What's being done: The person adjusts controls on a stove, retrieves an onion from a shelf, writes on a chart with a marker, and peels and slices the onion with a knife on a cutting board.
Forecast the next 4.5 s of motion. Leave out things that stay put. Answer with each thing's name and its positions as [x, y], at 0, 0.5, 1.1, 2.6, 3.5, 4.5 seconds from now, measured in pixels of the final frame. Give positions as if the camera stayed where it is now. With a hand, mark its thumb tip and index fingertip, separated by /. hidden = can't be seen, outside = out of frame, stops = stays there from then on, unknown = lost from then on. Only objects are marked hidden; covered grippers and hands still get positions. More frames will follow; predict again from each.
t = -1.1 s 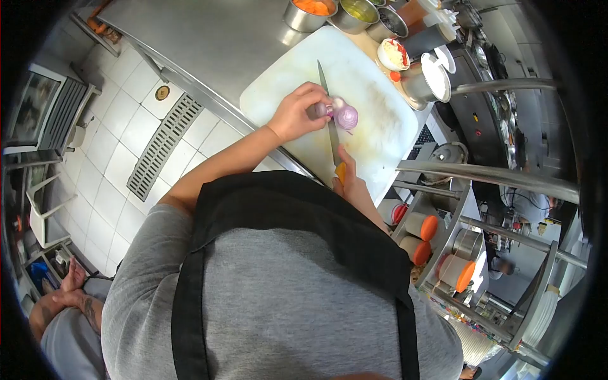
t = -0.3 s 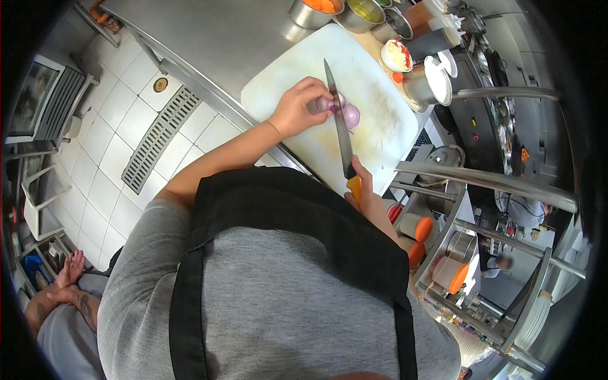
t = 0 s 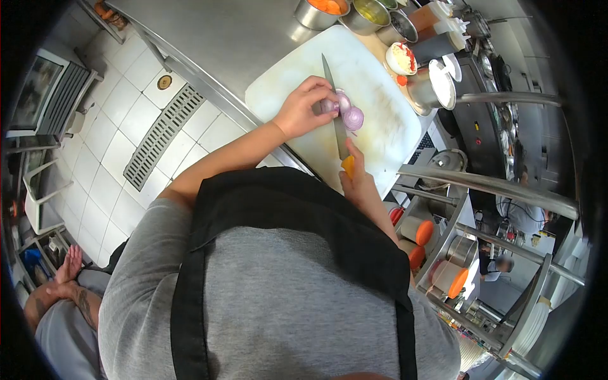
chef's knife with yellow handle: [339, 126] [351, 143] [352, 146] [351, 135] [355, 142] [347, 119]
right hand: [343, 175]/[354, 142] [357, 204]/[369, 166] [357, 209]/[368, 171] [359, 193]/[369, 156] [363, 204]/[373, 165] [355, 174]/[363, 139]

